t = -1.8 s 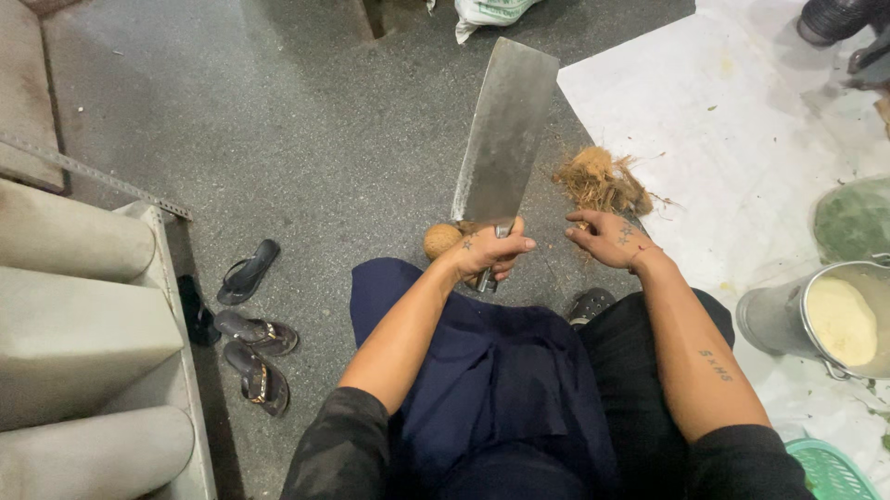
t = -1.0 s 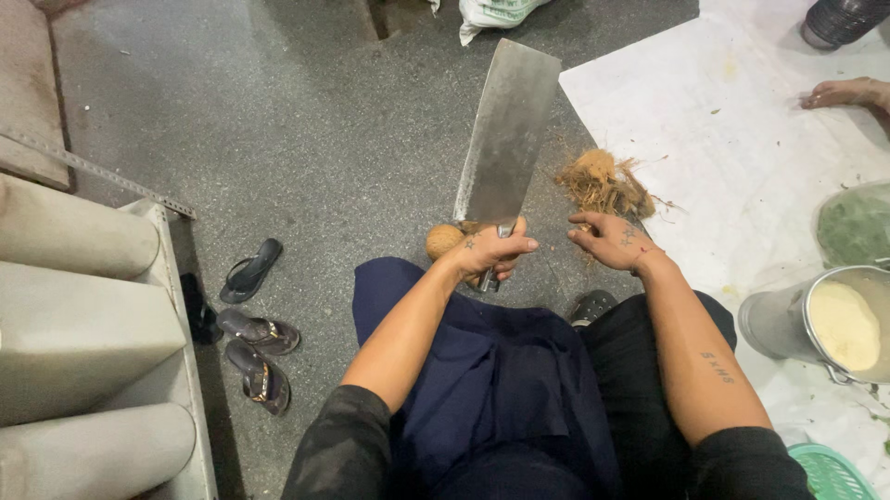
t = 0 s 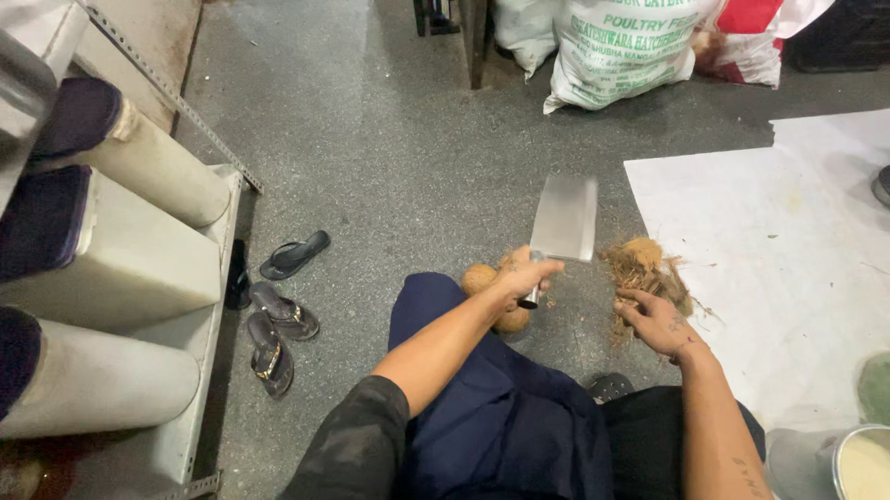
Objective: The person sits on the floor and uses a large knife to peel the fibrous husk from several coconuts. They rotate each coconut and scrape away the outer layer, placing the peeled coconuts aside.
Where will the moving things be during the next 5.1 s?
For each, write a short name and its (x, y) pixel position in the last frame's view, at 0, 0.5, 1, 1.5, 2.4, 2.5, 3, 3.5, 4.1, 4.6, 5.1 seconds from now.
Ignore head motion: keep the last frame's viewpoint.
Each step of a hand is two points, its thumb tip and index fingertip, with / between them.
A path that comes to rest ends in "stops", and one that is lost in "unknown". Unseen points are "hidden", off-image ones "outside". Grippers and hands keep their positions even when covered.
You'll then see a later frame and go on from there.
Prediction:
large steel cleaver: (562, 229) (523, 178) (539, 190) (587, 223) (595, 228) (594, 224) (530, 227) (568, 216) (575, 251) (554, 240) (553, 242)
left hand: (557, 263)/(551, 263) (557, 244)/(540, 258) (580, 265)/(563, 270) (588, 328)/(566, 313) (594, 326)/(571, 316) (597, 309)/(575, 310) (574, 265)/(565, 279) (598, 309)/(589, 321) (550, 235)/(540, 203) (557, 251)/(552, 204) (557, 255)/(549, 207)
right hand: (616, 307)/(619, 293) (611, 304)/(614, 289) (594, 311)/(596, 293) (594, 310)/(596, 292) (593, 312)/(594, 298) (588, 314)/(589, 304) (572, 299)/(555, 312) (581, 300)/(578, 301) (585, 303)/(600, 317) (581, 311)/(593, 316) (579, 314)/(588, 321)

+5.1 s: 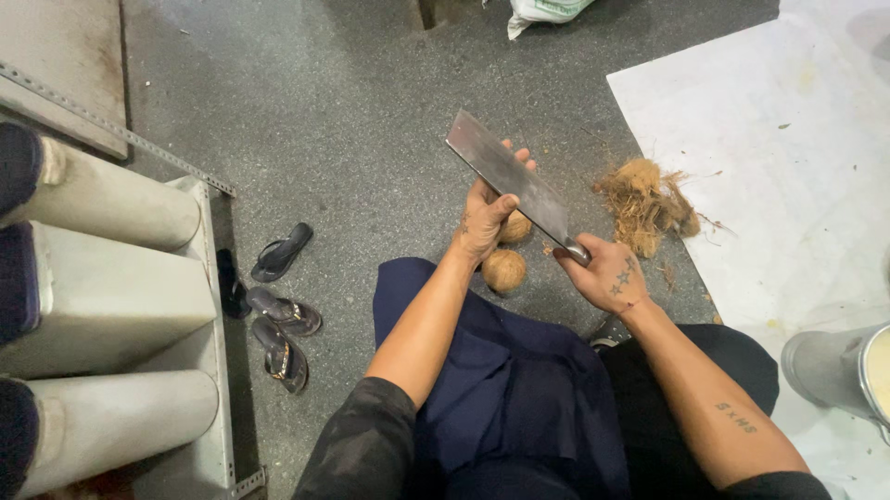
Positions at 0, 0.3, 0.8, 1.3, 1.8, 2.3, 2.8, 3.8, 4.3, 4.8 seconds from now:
large steel cleaver: (516, 185) (515, 186) (513, 185) (597, 186) (574, 162) (631, 148) (608, 265) (571, 251) (601, 249) (629, 276)
round husked coconut: (505, 271) (505, 271) (505, 271) (505, 271) (468, 243) (417, 191) outside outside outside hidden
left hand: (519, 202)/(506, 146) (517, 202)/(507, 149) (509, 198)/(511, 156) (458, 268)/(444, 279) (481, 260)/(469, 275) (396, 175)/(457, 149) (404, 321)/(455, 247) (502, 358)/(514, 331) (504, 347)/(500, 345) (483, 291)/(530, 283)
right hand: (556, 255)/(568, 259) (556, 256)/(570, 260) (560, 252)/(575, 256) (582, 226)/(589, 240) (563, 215)/(567, 226) (585, 216)/(587, 233) (565, 342)/(551, 335) (648, 394)/(561, 307) (639, 370)/(556, 308) (572, 365)/(571, 325)

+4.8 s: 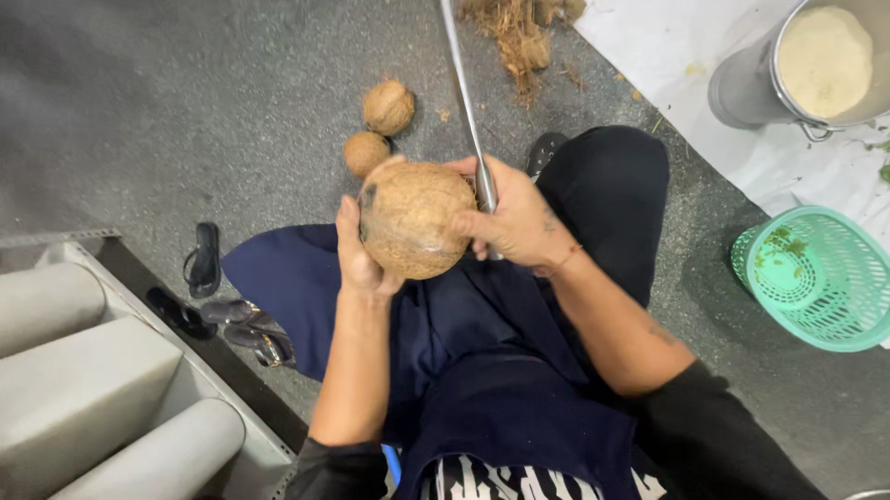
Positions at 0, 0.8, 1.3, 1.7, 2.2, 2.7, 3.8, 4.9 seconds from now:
large steel cleaver: (463, 97) (284, 146) (142, 344) (144, 367) (126, 339) (144, 324) (222, 309) (220, 260)
round husked coconut: hidden (190, 261) outside (96, 354) (117, 327) outside (290, 376) (300, 196)
oval husked coconut: (388, 107) (388, 107) (388, 107) (349, 139) (379, 152) (427, 225) (365, 347) (711, 242)
left hand: (333, 194)/(389, 159) (297, 251)/(356, 196) (178, 367)/(234, 286) (163, 400)/(206, 325) (139, 375)/(200, 307) (156, 336)/(212, 279) (244, 299)/(256, 215) (211, 238)/(238, 183)
right hand: (447, 217)/(446, 178) (397, 187)/(402, 180) (225, 217)/(247, 227) (358, 150)/(348, 119) (366, 161)/(370, 146) (417, 234)/(429, 207) (364, 388)/(360, 262) (676, 231)/(712, 242)

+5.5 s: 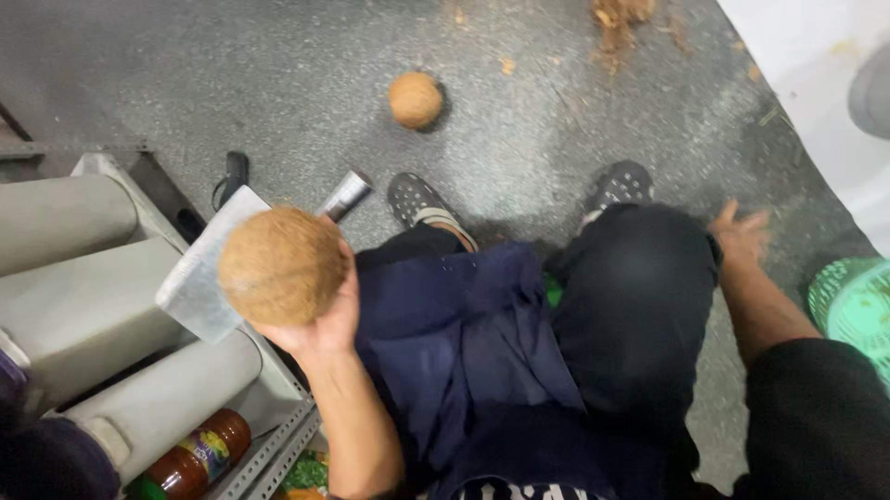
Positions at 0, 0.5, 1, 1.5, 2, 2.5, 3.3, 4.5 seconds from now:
large steel cleaver: (220, 257) (236, 291) (223, 304) (237, 247) (229, 232) (236, 184) (228, 211) (390, 168)
round husked coconut: (282, 267) (301, 316) (298, 315) (312, 265) (305, 236) (319, 220) (379, 310) (775, 168)
oval husked coconut: (789, 301) (740, 279) stops
small round husked coconut: (414, 100) (444, 118) (504, 135) (812, 245) (790, 259) (767, 298) stops
left hand: (231, 292)/(275, 227) (247, 313)/(292, 272) (236, 308)/(288, 268) (245, 251)/(307, 206) (236, 224)/(297, 181) (254, 198)/(324, 149) (301, 234)/(364, 177) (366, 172)/(377, 193)
right hand: (682, 219)/(720, 189) (451, 171)/(424, 143) (488, 149)/(492, 126) (757, 243)/(837, 220) (741, 238)/(806, 231) (798, 200)/(859, 180) (374, 328)/(360, 263) (732, 185)/(782, 145)

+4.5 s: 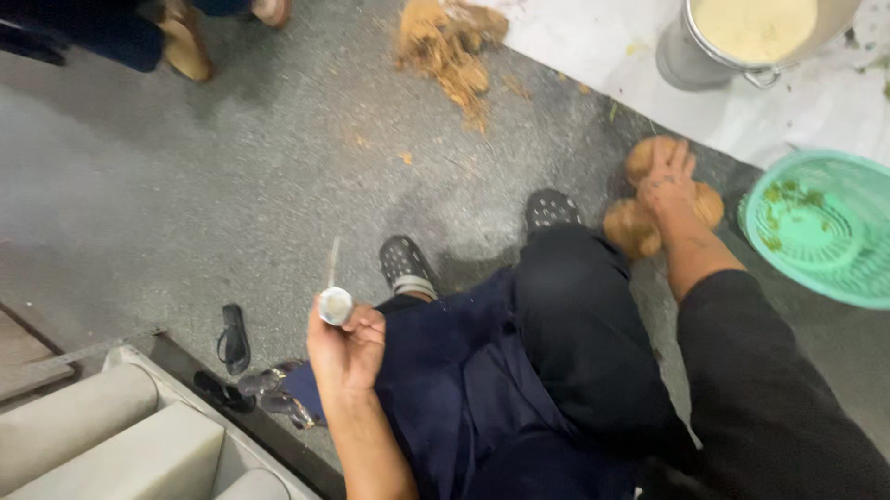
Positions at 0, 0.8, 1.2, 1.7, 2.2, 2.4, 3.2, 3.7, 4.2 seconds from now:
large steel cleaver: (334, 285) (332, 265) (336, 266) (347, 213) (409, 187) (412, 201) (379, 284) (400, 322) (374, 310)
round husked coconut: (654, 162) (636, 203) (641, 214) (648, 228) stops
left hand: (317, 295)/(329, 308) (328, 267)/(340, 284) (352, 274)/(375, 284) (362, 254)/(372, 252) (306, 256)/(310, 238) (317, 230)/(315, 217) (379, 348)/(361, 357) (391, 360)/(370, 366) (391, 367)/(372, 366)
right hand: (635, 187)/(651, 144) (619, 203)/(633, 174) (475, 269)/(473, 204) (390, 257)/(407, 260) (411, 168)/(406, 181) (418, 167)/(414, 184) (394, 344)/(385, 338) (393, 373)/(387, 366) (391, 369)/(390, 365)

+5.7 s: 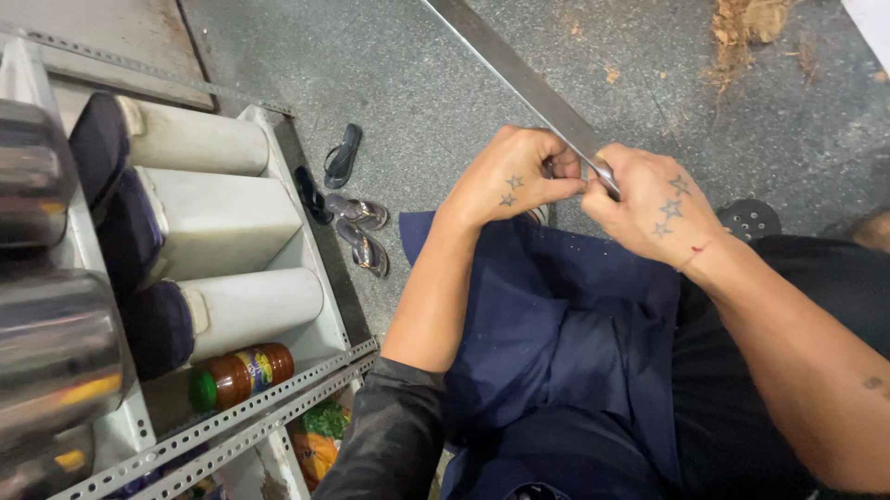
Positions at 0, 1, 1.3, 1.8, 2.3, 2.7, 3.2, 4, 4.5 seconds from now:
large steel cleaver: (515, 76) (613, 101) (608, 101) (609, 99) (597, 107) (571, 96) (592, 109) (644, 108) (603, 108)
left hand: (578, 186)/(568, 173) (582, 164)/(557, 158) (582, 163)/(557, 160) (579, 165)/(575, 158) (582, 163)/(572, 157) (582, 170)/(573, 162) (589, 168)/(579, 159) (570, 140)/(574, 130) (577, 145)/(572, 139)
right hand: (589, 189)/(603, 183) (607, 157)/(600, 165) (600, 161)/(599, 167) (593, 162)/(595, 168) (592, 166)/(598, 163) (591, 167)/(603, 161) (599, 166)/(604, 164) (628, 133)/(630, 149) (589, 158)/(590, 171)

